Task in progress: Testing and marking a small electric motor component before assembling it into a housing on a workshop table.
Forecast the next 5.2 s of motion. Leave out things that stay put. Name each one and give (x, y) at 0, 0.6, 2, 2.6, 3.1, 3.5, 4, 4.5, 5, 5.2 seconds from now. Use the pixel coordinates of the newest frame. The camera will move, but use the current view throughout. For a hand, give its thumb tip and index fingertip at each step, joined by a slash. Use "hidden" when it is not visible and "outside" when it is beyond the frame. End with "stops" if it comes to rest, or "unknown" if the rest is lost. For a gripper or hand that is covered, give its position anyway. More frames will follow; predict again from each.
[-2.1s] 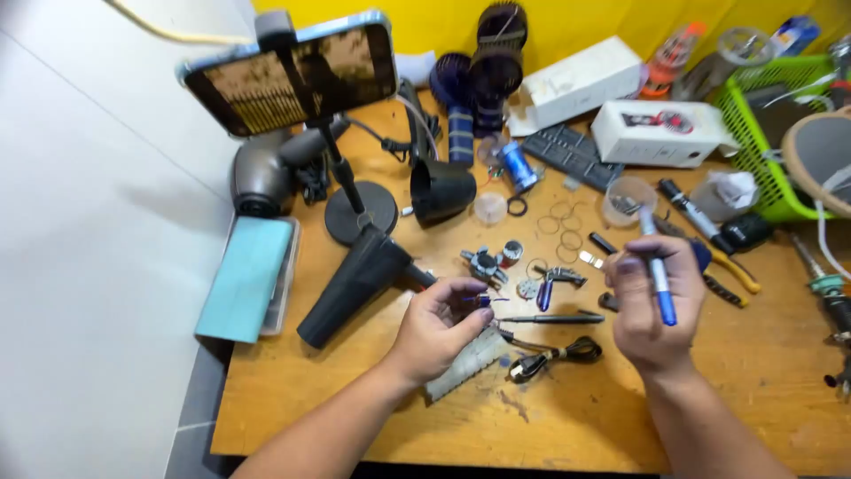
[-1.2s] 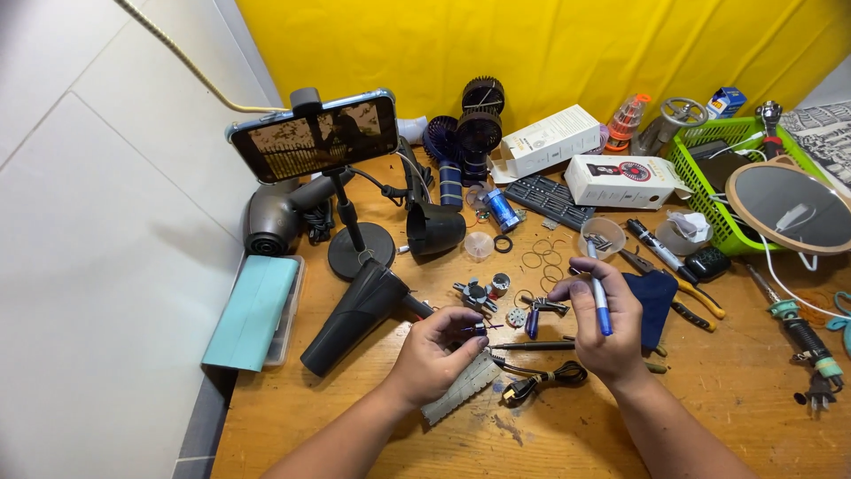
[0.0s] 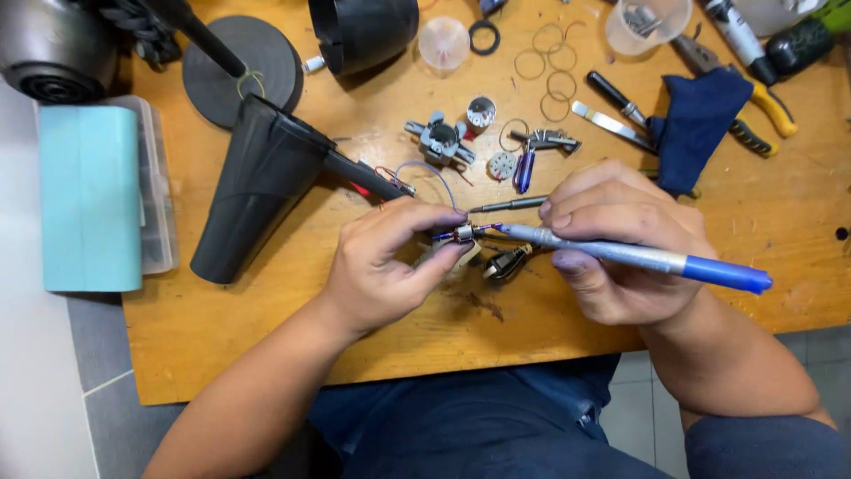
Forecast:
blue and silver marker: (630, 254) (650, 244) (612, 260) (611, 270) (608, 267) (605, 269) (590, 262) (595, 254) (598, 261) (595, 264)
right hand: (557, 256)/(557, 226) (573, 236)/(590, 211) (542, 256)/(536, 228) (536, 267)/(531, 239) (538, 259)/(535, 231) (536, 264)/(530, 233) (526, 263)/(522, 235) (531, 257)/(528, 228) (532, 261)/(526, 236) (528, 260)/(524, 235)

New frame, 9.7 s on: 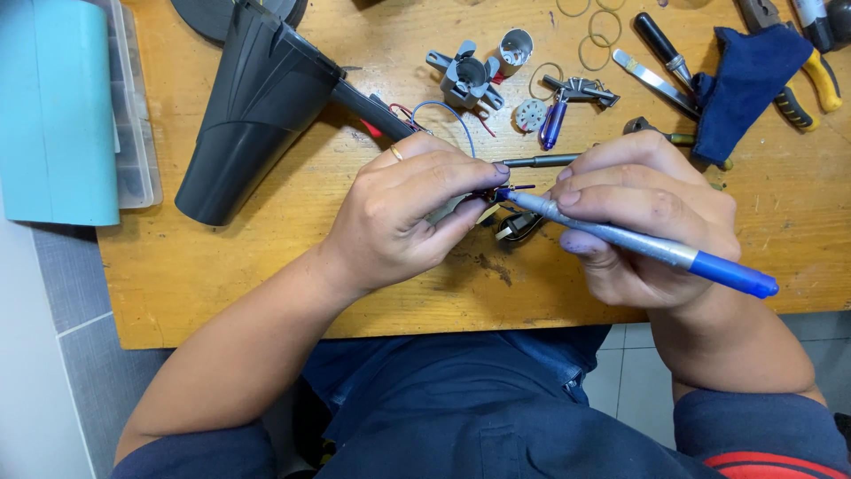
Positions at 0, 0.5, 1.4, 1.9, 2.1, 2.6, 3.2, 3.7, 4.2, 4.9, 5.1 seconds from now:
blue and silver marker: (638, 241) (645, 240) (651, 238) (650, 232) (646, 228) (650, 228) (658, 225) (588, 184) (591, 189) (572, 199) (680, 207)
left hand: (486, 193)/(501, 175) (491, 195)/(497, 170) (488, 196)/(497, 177) (485, 193)/(502, 181) (488, 193)/(504, 181) (486, 193)/(502, 181) (488, 195)/(501, 181) (490, 208)/(503, 187) (500, 216)/(501, 166) stops
right hand: (567, 236)/(563, 203) (569, 232)/(564, 202) (576, 226)/(571, 199) (571, 224)/(569, 197) (569, 225)/(563, 195) (569, 218)/(569, 194) (577, 214)/(575, 191) (529, 211)/(545, 153) (530, 206)/(548, 160) (518, 203)/(539, 171) (610, 192)/(597, 153)

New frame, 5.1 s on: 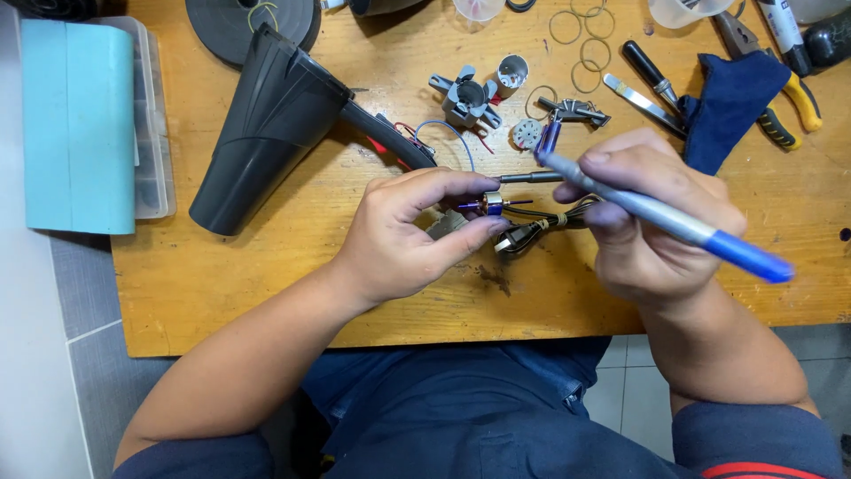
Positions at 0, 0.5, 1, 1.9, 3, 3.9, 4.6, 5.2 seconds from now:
blue and silver marker: (662, 216) (634, 226) (654, 220) (629, 235) (626, 229) (624, 237) stops
right hand: (598, 202)/(586, 167) (561, 235)/(555, 199) (585, 213)/(574, 193) (562, 231)/(558, 201) (569, 224)/(557, 198) (559, 239)/(552, 205) stops

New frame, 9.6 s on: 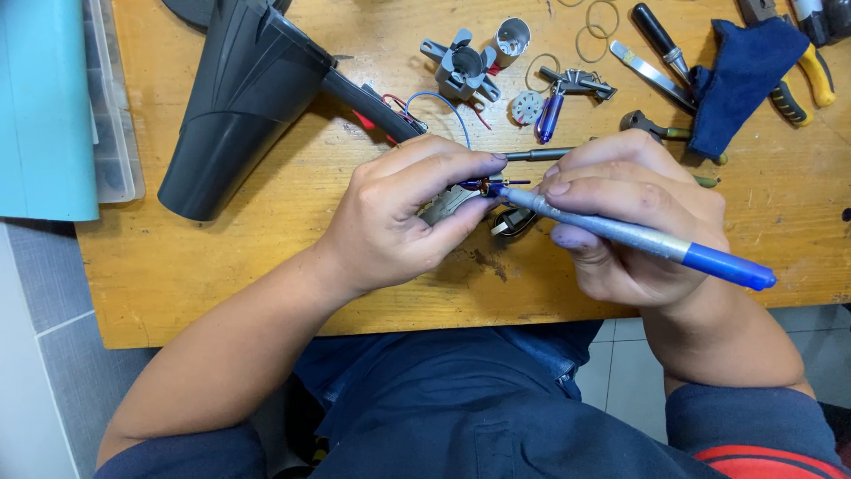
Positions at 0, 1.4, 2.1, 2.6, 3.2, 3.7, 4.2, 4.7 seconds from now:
blue and silver marker: (633, 236) (648, 226) (643, 228) (642, 228) (672, 218) (668, 219) (652, 227) (651, 216)
small motor rotor: (493, 186) (493, 187) (493, 189) (493, 186) (479, 166) (490, 175) (488, 172) (472, 159)
left hand: (490, 197)/(497, 166) (492, 198)/(499, 167) (492, 198)/(499, 167) (491, 197)/(498, 166) (484, 193)/(487, 143) (492, 204)/(485, 138) (483, 195)/(489, 146) (483, 182)/(485, 138)
right hand: (559, 228)/(553, 191) (567, 219)/(562, 184) (561, 220)/(556, 186) (562, 219)/(557, 186) (589, 210)/(590, 171) (586, 211)/(586, 173) (575, 213)/(569, 180) (573, 205)/(572, 172)

